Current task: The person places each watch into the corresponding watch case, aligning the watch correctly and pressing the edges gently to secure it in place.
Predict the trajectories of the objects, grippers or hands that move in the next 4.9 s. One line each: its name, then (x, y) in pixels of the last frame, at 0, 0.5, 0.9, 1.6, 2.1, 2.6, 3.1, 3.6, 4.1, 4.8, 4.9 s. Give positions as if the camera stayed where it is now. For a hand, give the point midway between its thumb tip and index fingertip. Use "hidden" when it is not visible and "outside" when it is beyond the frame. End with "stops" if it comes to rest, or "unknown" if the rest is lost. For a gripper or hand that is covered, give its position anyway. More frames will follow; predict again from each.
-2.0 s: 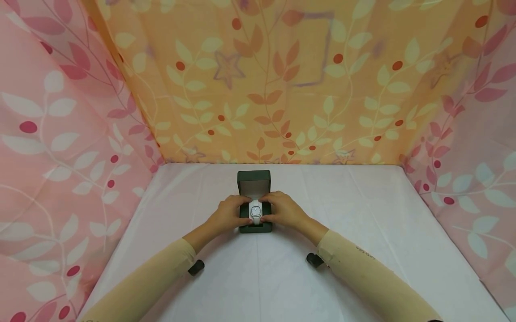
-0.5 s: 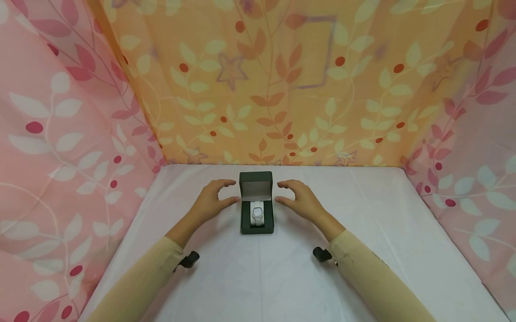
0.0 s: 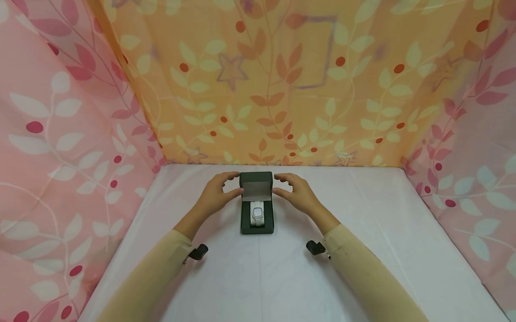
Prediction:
left hand: (240, 182) (243, 178) (243, 177) (243, 179) (243, 182) (243, 185) (243, 189) (243, 192) (243, 195) (243, 200) (243, 200)
right hand: (272, 183) (270, 178) (269, 177) (269, 179) (269, 182) (268, 184) (268, 188) (269, 192) (269, 195) (268, 199) (268, 200)

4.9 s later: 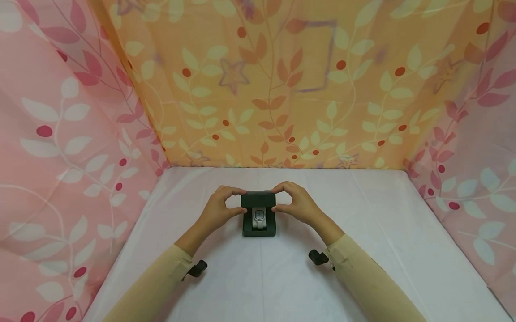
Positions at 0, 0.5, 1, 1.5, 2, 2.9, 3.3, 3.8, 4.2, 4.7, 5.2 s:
left hand: (245, 202) (245, 205) (245, 207) (244, 209) (245, 214) (245, 219) (246, 220) (246, 222) stops
right hand: (270, 202) (270, 204) (270, 206) (270, 209) (269, 213) (269, 217) (269, 221) (269, 223) stops

